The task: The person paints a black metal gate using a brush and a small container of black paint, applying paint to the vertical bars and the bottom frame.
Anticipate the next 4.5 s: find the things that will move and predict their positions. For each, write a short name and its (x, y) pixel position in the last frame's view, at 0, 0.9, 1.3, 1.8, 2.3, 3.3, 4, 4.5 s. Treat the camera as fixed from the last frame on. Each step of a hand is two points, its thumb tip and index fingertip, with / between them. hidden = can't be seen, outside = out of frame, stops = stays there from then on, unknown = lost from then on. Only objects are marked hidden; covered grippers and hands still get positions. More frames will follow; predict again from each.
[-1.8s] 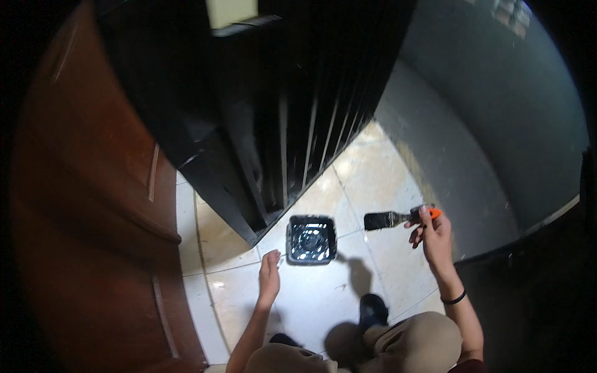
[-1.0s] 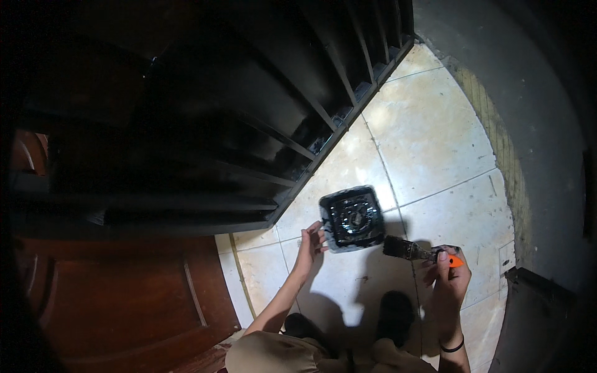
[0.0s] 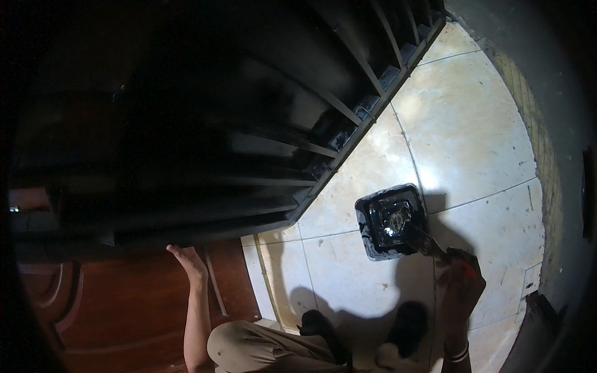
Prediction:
paintbrush with orange-tipped handle: (437, 252) (428, 230) (424, 252) (405, 237) (415, 232) (392, 235) (324, 277) (103, 259)
black metal gate with vertical bars: (205, 112) (196, 96) (203, 83) (208, 67) (226, 112) (217, 108) (217, 42) (205, 17)
left hand: (172, 251)/(163, 234) (169, 222)/(175, 205) (180, 194)/(193, 180) (189, 189)/(217, 192) (181, 206)/(212, 212) (199, 234)/(213, 211) (198, 234)/(205, 212) (203, 232)/(204, 214)
right hand: (458, 258)/(450, 253) (450, 255)/(444, 257) (448, 275)/(439, 275) (415, 246)/(419, 241) (417, 229)/(424, 225) (384, 243)/(399, 239) (324, 292)/(337, 275) (121, 267)/(102, 268)

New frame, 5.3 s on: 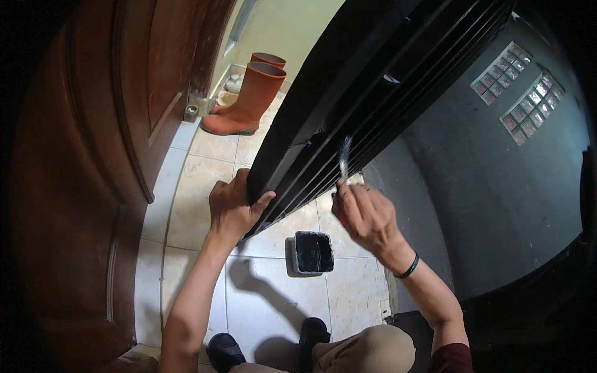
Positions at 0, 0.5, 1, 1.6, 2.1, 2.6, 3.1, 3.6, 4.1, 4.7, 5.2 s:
paintbrush with orange-tipped handle: (343, 173) (373, 142) (375, 139) (373, 150) (349, 178) (360, 154) (359, 176) (336, 188) (349, 188) (336, 186) (386, 166)
black metal gate with vertical bars: (364, 98) (364, 96) (363, 92) (368, 100) (364, 102) (363, 99) (360, 105) (339, 103) (335, 106) (327, 108) (329, 104)
left hand: (276, 193)/(250, 177) (276, 193)/(251, 177) (275, 194)/(251, 179) (278, 196)/(253, 179) (278, 197)/(254, 182) (277, 196)/(252, 180) (282, 202)/(256, 185) (281, 208)/(248, 190) (285, 214)/(253, 194) (278, 212)/(252, 191) (280, 212)/(250, 192)
right hand: (345, 190)/(348, 180) (370, 162)/(376, 150) (363, 162)/(368, 145) (383, 179)/(375, 166) (364, 207)/(354, 192) (360, 195)/(357, 180) (358, 187)/(367, 179) (334, 204)/(340, 194) (342, 208)/(352, 192) (328, 212)/(340, 197) (373, 187)/(385, 174)

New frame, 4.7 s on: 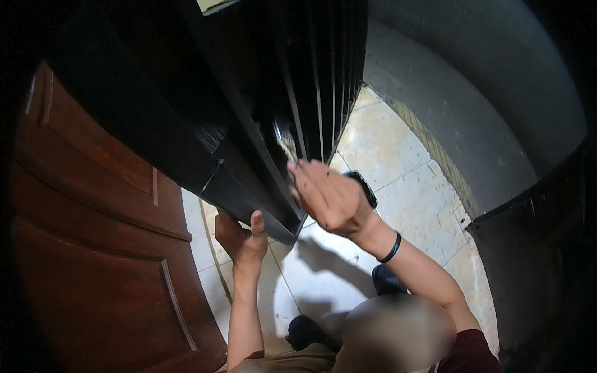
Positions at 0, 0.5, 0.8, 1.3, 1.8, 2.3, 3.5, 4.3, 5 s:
paintbrush with orange-tipped handle: (290, 156) (299, 116) (294, 148) (301, 87) (279, 91) (317, 143) (477, 140) (407, 187) (416, 210)
square container of black paint: (358, 191) (358, 191) (358, 191) (358, 191) (358, 191) (358, 191) (358, 191) (345, 200) (390, 219)
black metal gate with vertical bars: (243, 79) (250, 72) (269, 66) (272, 65) (267, 67) (268, 65) (246, 126) stops
left hand: (259, 210)/(236, 198) (263, 207)/(236, 199) (269, 206)/(239, 203) (272, 207)/(242, 204) (271, 208)/(241, 206) (271, 210)/(241, 205) (117, 214)/(119, 138) (316, 193)/(316, 197) (364, 206)/(364, 203)
right hand: (299, 186)/(299, 166) (298, 153)/(303, 127) (308, 181)/(302, 161) (322, 139)/(311, 109) (311, 144)/(285, 119) (349, 180)/(335, 156) (523, 147)/(498, 143) (418, 188)/(412, 186) (421, 201)/(422, 208)

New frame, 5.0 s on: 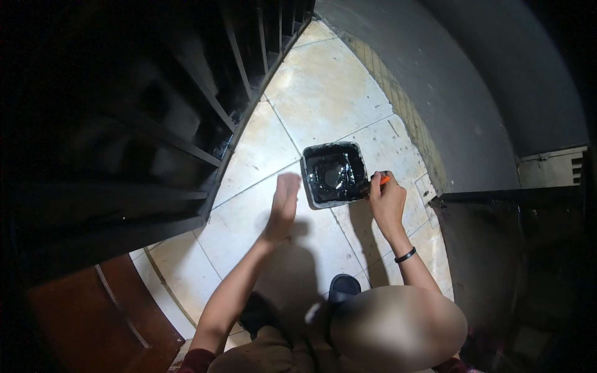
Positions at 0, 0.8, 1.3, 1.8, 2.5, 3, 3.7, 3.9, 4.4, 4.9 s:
paintbrush with orange-tipped handle: (369, 184) (376, 206) (387, 202) (147, 202) (154, 195) (197, 198) (210, 197) (213, 197) (217, 200) (226, 208)
black metal gate with vertical bars: (131, 103) (131, 103) (129, 55) (148, 52) (137, 66) (126, 76) (124, 93) (123, 99) (123, 105) (125, 106)
left hand: (292, 178)/(298, 170) (210, 277)/(178, 253) (111, 229)/(104, 191) (134, 243)/(113, 195) (141, 245)/(115, 207) (137, 246)/(117, 207) (135, 250)/(116, 208) (132, 252)/(115, 212) (136, 248)/(115, 212) (137, 248)/(114, 214)
right hand: (376, 173)/(378, 181) (381, 201)/(383, 204) (411, 213)/(396, 200) (163, 226)/(152, 210) (173, 235)/(158, 214) (202, 216)/(199, 200) (220, 217)/(215, 202) (226, 222)/(215, 207) (225, 218)/(222, 202) (230, 223)/(228, 208)

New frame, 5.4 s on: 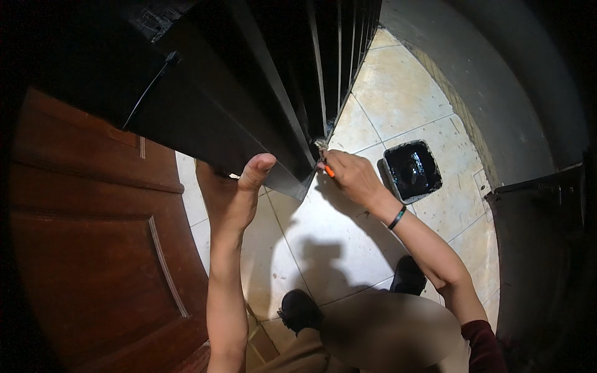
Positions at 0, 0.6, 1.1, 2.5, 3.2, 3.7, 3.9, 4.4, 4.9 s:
paintbrush with orange-tipped handle: (323, 154) (351, 135) (347, 127) (343, 52) (336, 88) outside (314, 91) (320, 143) (319, 113)
black metal gate with vertical bars: (233, 61) (222, 65) (222, 45) (230, 5) outside outside outside (235, 15) (232, 23)
left hand: (273, 158)/(242, 138) (232, 157)/(199, 144) (182, 164)/(180, 143) (261, 138)/(231, 123) (259, 142)/(234, 129) (269, 148)/(228, 112) (274, 143)/(230, 108) (263, 149)/(232, 121) (248, 149)/(223, 128)
right hand: (327, 171)/(330, 159) (368, 135)/(358, 135) (372, 129)/(352, 127) (364, 99)/(364, 71) (348, 125)/(351, 93) (295, 17)/outside (332, 129)/(325, 104) (322, 167)/(321, 148) (323, 137)/(325, 114)

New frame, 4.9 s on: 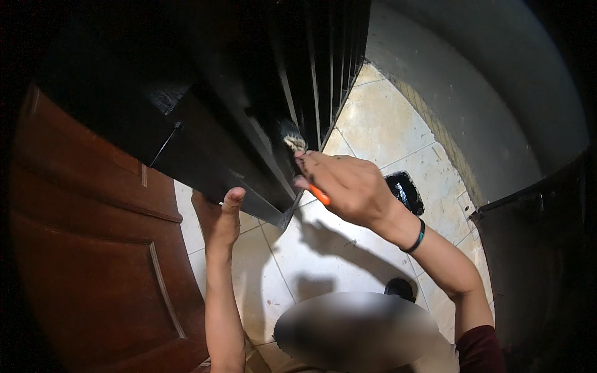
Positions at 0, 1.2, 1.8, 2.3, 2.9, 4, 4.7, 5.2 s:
paintbrush with orange-tipped handle: (301, 159) (307, 179) (318, 189) (313, 186) (321, 187) (312, 191) (304, 193) (320, 204)
black metal gate with vertical bars: (229, 75) (209, 80) (211, 87) (217, 101) (216, 97) (238, 114) (245, 110) (238, 83)
left hand: (241, 190)/(221, 168) (206, 205)/(189, 182) (182, 204)/(178, 186) (191, 211)/(187, 191) (241, 183)/(224, 173) (249, 168)/(229, 158) stops
right hand: (306, 179)/(307, 160) (309, 191)/(313, 178) (329, 186)/(317, 188) (331, 188)/(315, 185) (328, 187)/(322, 186) (314, 203)/(317, 195) (304, 201)/(307, 191) (326, 216)/(323, 202)

